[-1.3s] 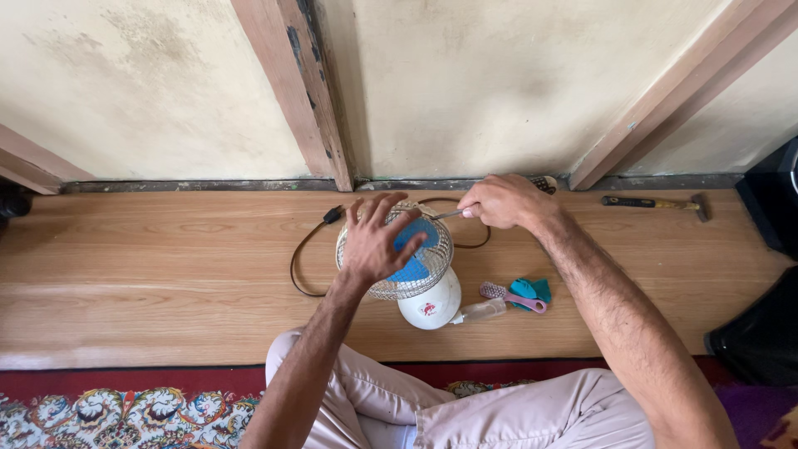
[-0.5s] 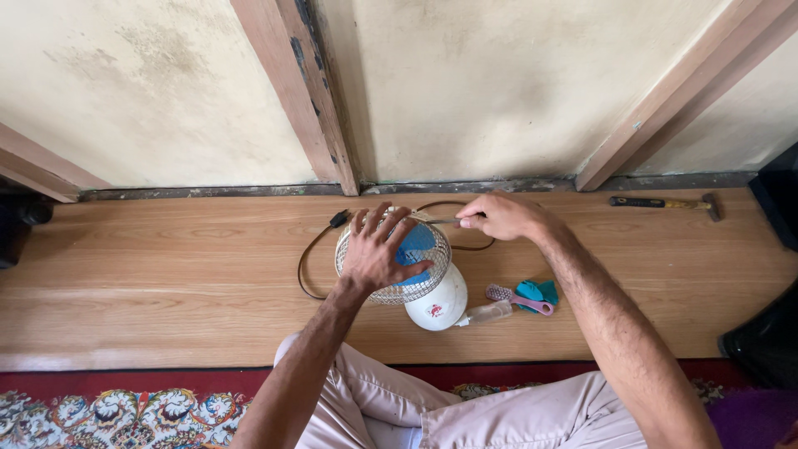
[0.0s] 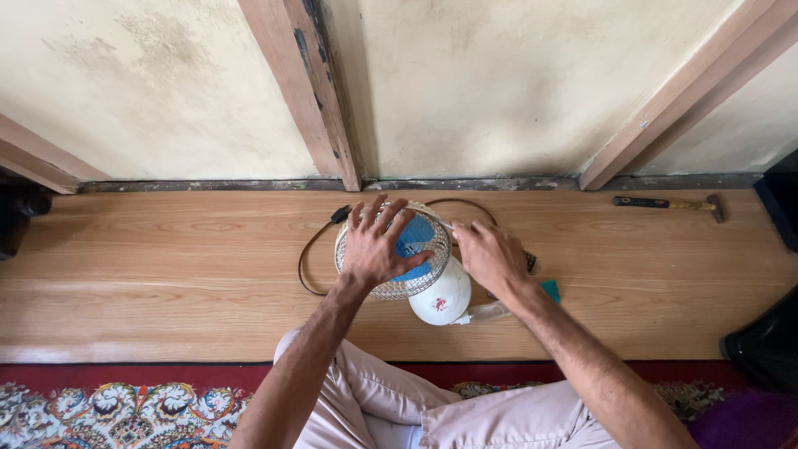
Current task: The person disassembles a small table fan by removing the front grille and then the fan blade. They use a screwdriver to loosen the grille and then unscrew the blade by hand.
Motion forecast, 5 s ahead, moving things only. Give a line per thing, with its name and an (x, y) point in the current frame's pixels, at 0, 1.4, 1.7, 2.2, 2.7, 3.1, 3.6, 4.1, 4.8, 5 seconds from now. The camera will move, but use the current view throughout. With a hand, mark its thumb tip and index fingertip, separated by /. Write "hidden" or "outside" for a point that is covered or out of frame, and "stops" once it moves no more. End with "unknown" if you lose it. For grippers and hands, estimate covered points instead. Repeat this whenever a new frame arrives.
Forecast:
round wire fan grille: (391, 252) (398, 255) (400, 258) stops
screwdriver with dotted grip: (490, 243) (468, 240) (494, 201) (498, 191) (492, 186) (506, 196) (505, 216) (510, 239) (508, 255) (514, 251)
left hand: (431, 257)/(410, 212) (438, 258)/(418, 209) (440, 270)/(425, 218) (436, 280)/(430, 223) (437, 289)/(439, 238) (439, 286)/(445, 237) (445, 289)/(451, 239) (442, 281)/(443, 230) stops
right hand: (458, 235)/(456, 222) (457, 225)/(467, 216) (470, 210)/(475, 216) (469, 208)/(465, 210) (473, 210)/(476, 218) (477, 219)/(478, 222) (484, 228)/(476, 231) (480, 237)/(475, 227) (480, 247)/(478, 236) (486, 245)/(481, 233)

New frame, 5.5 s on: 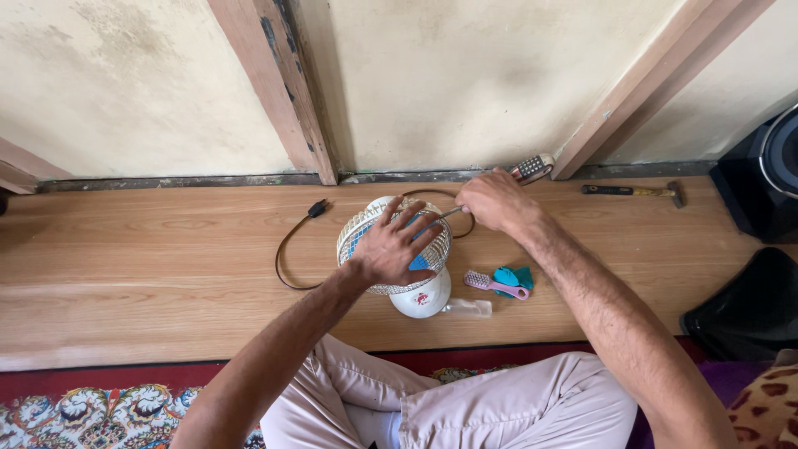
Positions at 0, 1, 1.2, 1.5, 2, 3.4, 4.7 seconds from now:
white table fan with blue blades: (404, 257) (399, 257) (395, 256) (392, 255) (390, 255) (393, 257) (385, 250)
round wire fan grille: (393, 251) (382, 250) (378, 248) (372, 246) (370, 245) (378, 249) (364, 247)
screwdriver with dotted grip: (496, 188) (482, 199) (487, 219) (484, 243) (482, 252) (483, 207) (460, 259)
left hand: (435, 275)/(438, 224) (431, 261)/(405, 206) (424, 257)/(394, 204) (416, 251)/(381, 199) (414, 249)/(379, 198) (423, 260)/(398, 207) (405, 239)/(365, 203)
right hand: (474, 203)/(470, 211) (453, 215)/(454, 218) (459, 221)/(448, 213) (455, 238)/(450, 226) (451, 242)/(450, 228) (463, 222)/(453, 221) (435, 245)/(436, 234)

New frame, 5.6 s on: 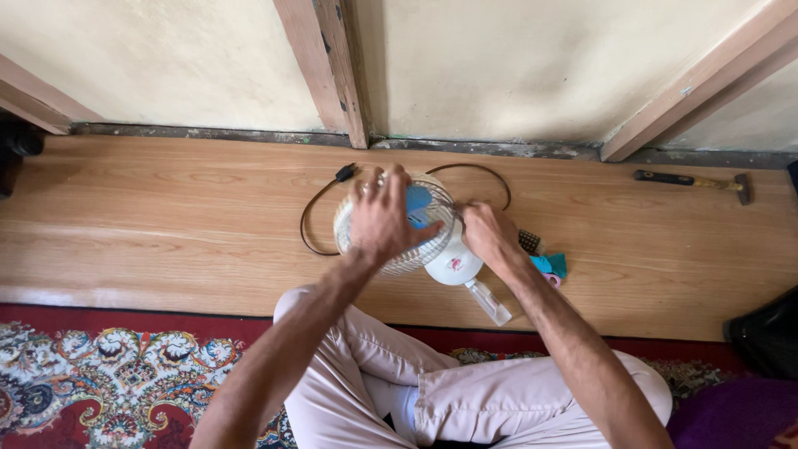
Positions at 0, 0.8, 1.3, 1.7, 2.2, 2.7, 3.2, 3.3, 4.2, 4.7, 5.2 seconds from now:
white table fan with blue blades: (411, 229) (407, 231) (427, 237) (438, 237) (436, 235) (444, 237) stops
round wire fan grille: (393, 224) (386, 221) (417, 228) (436, 228) (436, 228) (443, 231) (448, 229) stops
screwdriver with dotted grip: (494, 226) (489, 222) (538, 243) (558, 261) (540, 224) (529, 211) (529, 194) (527, 191) (525, 202) (529, 205) (532, 223)
left hand: (439, 227)/(403, 179) (425, 229)/(400, 165) (473, 245)/(460, 190) (496, 255)/(495, 205) (493, 249)/(494, 208) (502, 250)/(498, 227) (508, 256)/(507, 233) (507, 254)/(507, 233) (486, 261)/(493, 235) (496, 255)/(435, 198) (499, 256)/(450, 200)
right hand: (476, 224)/(460, 214) (459, 225)/(455, 220) (499, 240)/(494, 239) (519, 261)/(519, 264) (518, 218)/(517, 220) (485, 198)/(482, 183) (479, 201)/(470, 199) (490, 199)/(479, 200) (477, 207)/(456, 193) (491, 209)/(473, 195) (496, 228)/(485, 190)

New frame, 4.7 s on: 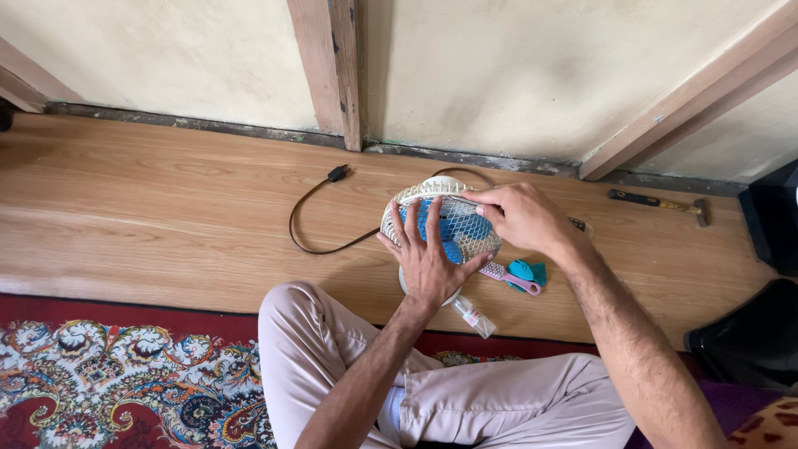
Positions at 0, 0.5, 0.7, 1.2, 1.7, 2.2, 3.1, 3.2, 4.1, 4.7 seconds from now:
round wire fan grille: (444, 232) (445, 231) (446, 231) (446, 234) (452, 238) (453, 235) (451, 231) (450, 232) (450, 247) (519, 218)
screwdriver with dotted grip: (524, 212) (524, 230) (533, 223) (527, 213) (521, 222) (515, 219) (523, 235) (525, 235) (530, 252) (573, 259)
left hand: (489, 259)/(435, 200) (491, 260)/(448, 202) (494, 260)/(451, 204) (486, 262)/(439, 207) (487, 265)/(449, 209) (463, 263)/(444, 185) (455, 254)/(430, 188) (456, 254)/(427, 200) (472, 240)/(433, 211) (458, 189)/(434, 168)
right hand: (488, 214)/(471, 199) (490, 233)/(481, 195) (498, 222)/(485, 193) (477, 207)/(468, 198) (485, 214)/(480, 194) (475, 205)/(471, 182) (486, 217)/(480, 198) (485, 224)/(483, 201) (484, 252)/(499, 214) (566, 223)/(562, 225)

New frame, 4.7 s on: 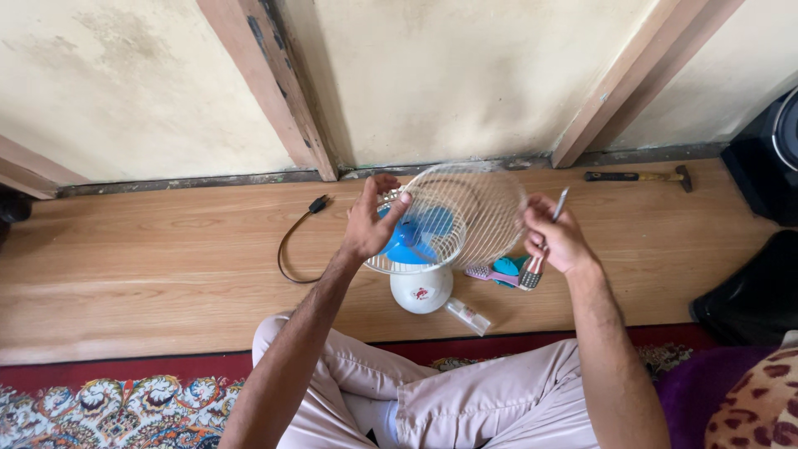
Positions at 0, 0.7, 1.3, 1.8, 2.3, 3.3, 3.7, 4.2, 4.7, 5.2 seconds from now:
white table fan with blue blades: (416, 246) (416, 243) (407, 237) (405, 223) (409, 224) (397, 229) (387, 235) stops
round wire fan grille: (464, 216) (513, 201) (506, 214) (491, 214) (475, 213) (463, 214) stops
screwdriver with dotted grip: (541, 246) (539, 259) (526, 265) (514, 273) (500, 278) (489, 278) (488, 280) (504, 271) (527, 267) (538, 271)
small clear spray bottle: (469, 317) (469, 317) (469, 317) (469, 317) (469, 317) (469, 317) (469, 317) (458, 303) (481, 263) (519, 235)
left hand: (410, 198)/(392, 181) (436, 216)/(409, 187) (427, 206)/(406, 183) (428, 193)/(408, 170) (449, 199)/(432, 175) (429, 221)/(417, 196) (456, 279)/(467, 266) (452, 315)/(461, 290) (483, 276)/(479, 255) (522, 249)/(504, 233)
right hand: (527, 212)/(525, 215) (558, 219)/(552, 219) (541, 229)/(535, 229) (514, 238)/(508, 242) (489, 244)/(485, 248) (471, 251)/(467, 252) (467, 251)/(464, 247) (485, 243)/(481, 239) (511, 236)/(510, 230) (522, 233)/(527, 234)

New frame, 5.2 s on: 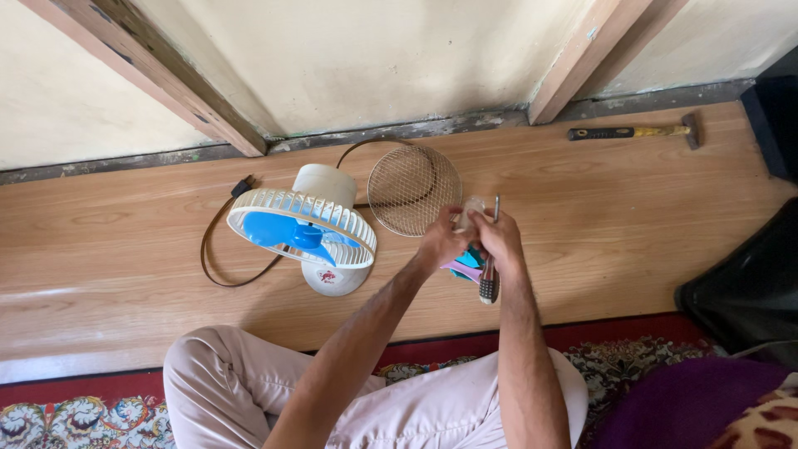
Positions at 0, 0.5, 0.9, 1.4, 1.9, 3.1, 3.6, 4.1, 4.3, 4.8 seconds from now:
round wire fan grille: (414, 191) (414, 191) (415, 194) (416, 197) (416, 200) (403, 151) (244, 165) (178, 187) (186, 197) (216, 209)
screwdriver with dotted grip: (491, 256) (495, 253) (488, 255) (488, 255) (500, 255) (450, 251) (297, 242) (228, 233) (233, 229) (258, 233)
small clear spray bottle: (468, 217) (495, 213) (493, 212) (495, 210) (481, 221) stops
left hand: (473, 232)/(455, 212) (466, 219)/(448, 197) (448, 242)/(414, 185) (449, 240)/(415, 190) (442, 239)/(414, 190) (318, 173)/(293, 151) (137, 196)/(144, 181) (107, 202)/(102, 220) (124, 212)/(121, 226) (179, 223)/(154, 236)
right hand: (473, 213)/(481, 213) (506, 207)/(490, 210) (504, 211)/(488, 217) (506, 210)/(491, 214) (526, 206)/(510, 210) (473, 185)/(460, 209) (270, 175)/(268, 196) (184, 190)/(204, 199) (195, 195)/(208, 201) (229, 205)/(238, 210)

